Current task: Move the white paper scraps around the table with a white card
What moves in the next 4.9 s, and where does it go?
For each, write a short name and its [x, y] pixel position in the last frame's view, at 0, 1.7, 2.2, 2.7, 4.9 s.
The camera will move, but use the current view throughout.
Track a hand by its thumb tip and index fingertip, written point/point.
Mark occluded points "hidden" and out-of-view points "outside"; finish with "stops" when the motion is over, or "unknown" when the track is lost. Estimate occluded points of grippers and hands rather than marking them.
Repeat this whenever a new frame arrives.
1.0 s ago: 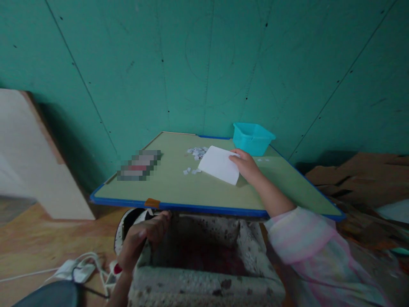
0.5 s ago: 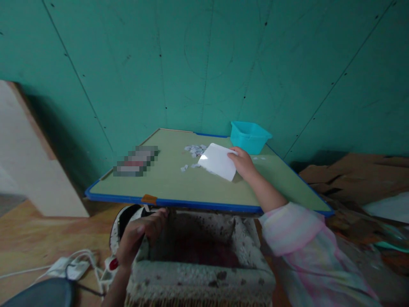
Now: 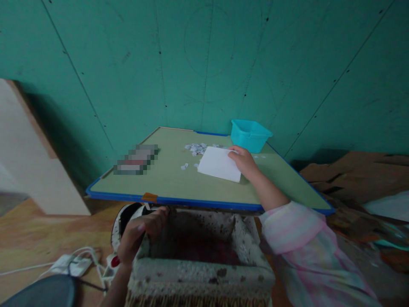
white card: [219, 164] [227, 166] [227, 169] [224, 173] [217, 160]
fabric-lined wicker basket: [201, 256] [200, 256] [200, 256] [198, 242] [194, 252]
right hand: [229, 153]/[226, 152] [235, 155]/[233, 156] [232, 158]/[229, 157] [232, 161]/[228, 160] [225, 152]/[221, 149]

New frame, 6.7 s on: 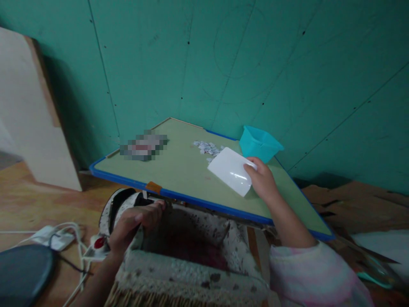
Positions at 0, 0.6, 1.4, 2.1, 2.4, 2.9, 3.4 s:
white card: [231, 171] [216, 169] [210, 179] [207, 182] [208, 182] [208, 180] [227, 161]
right hand: [246, 164]/[243, 162] [228, 162]/[225, 158] [220, 172]/[217, 167] [218, 174]/[215, 168] [219, 174]/[216, 167] [223, 172]/[219, 164] [238, 156]/[236, 154]

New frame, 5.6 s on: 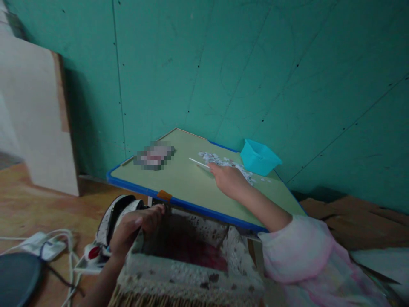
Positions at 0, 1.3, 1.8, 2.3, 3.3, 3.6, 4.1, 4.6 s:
white card: [201, 165] [209, 189] [215, 172] [218, 193] [209, 169] [210, 185] [215, 208] [211, 184]
left hand: [142, 219]/[144, 241] [149, 218]/[151, 240] [147, 218]/[149, 241] [148, 218]/[150, 240] [146, 218]/[149, 241] [146, 220]/[149, 241] [149, 218]/[150, 241] [148, 212]/[151, 234]
right hand: [214, 171]/[208, 167] [232, 199]/[220, 192] [229, 178]/[223, 172] [238, 203]/[228, 195] [220, 177]/[214, 170] [225, 190]/[216, 184] [239, 212]/[224, 209] [222, 177]/[217, 172]

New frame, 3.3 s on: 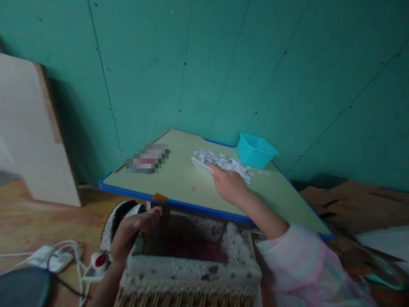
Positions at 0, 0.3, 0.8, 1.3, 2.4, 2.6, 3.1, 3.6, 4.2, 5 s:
white card: [203, 166] [204, 182] [210, 205] [207, 181] [207, 189] [206, 189] [206, 190] [239, 158] [231, 197] [203, 162]
fabric-lined wicker basket: [192, 260] [192, 261] [191, 263] [192, 261] [196, 257] [196, 257] [196, 259] [198, 265] [208, 270] [208, 255]
left hand: [138, 222]/[145, 244] [138, 224]/[144, 244] [140, 222]/[145, 244] [139, 215]/[145, 237] [148, 211]/[151, 234] [148, 211]/[151, 234] [147, 212]/[150, 236] [147, 220]/[151, 245] [157, 225]/[161, 251] [156, 224]/[158, 242]
right hand: [214, 174]/[209, 168] [220, 186]/[211, 181] [234, 207]/[220, 205] [217, 174]/[212, 169] [216, 181]/[210, 174] [216, 180]/[210, 174] [216, 181]/[211, 174] [252, 159]/[250, 154] [253, 205]/[240, 201] [215, 165]/[207, 160]

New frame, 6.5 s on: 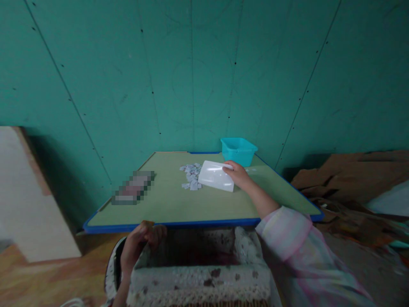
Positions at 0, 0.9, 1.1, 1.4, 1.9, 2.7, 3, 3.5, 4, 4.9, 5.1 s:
fabric-lined wicker basket: [201, 269] [202, 275] [201, 275] [201, 275] [201, 278] [200, 279] [201, 279] [200, 279] [201, 280] [203, 271] [203, 270]

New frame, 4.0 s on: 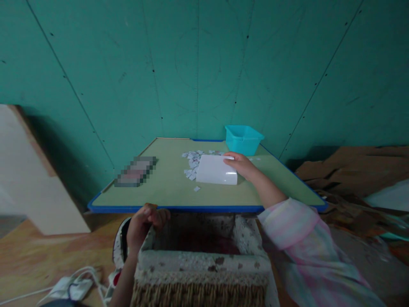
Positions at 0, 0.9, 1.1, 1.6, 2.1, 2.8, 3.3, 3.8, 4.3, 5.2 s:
white card: [217, 170] [216, 169] [222, 168] [220, 170] [216, 166] [215, 175] [213, 189] [213, 175] [210, 178] [214, 177]
fabric-lined wicker basket: [203, 259] [205, 252] stops
right hand: [223, 161]/[221, 158] [223, 160]/[220, 158] [227, 158]/[225, 156] [225, 159]/[222, 158] [224, 158]/[221, 155] [228, 174]/[221, 173] [235, 192]/[223, 193] [228, 174]/[218, 173] [224, 175]/[213, 175] [230, 176]/[221, 176]

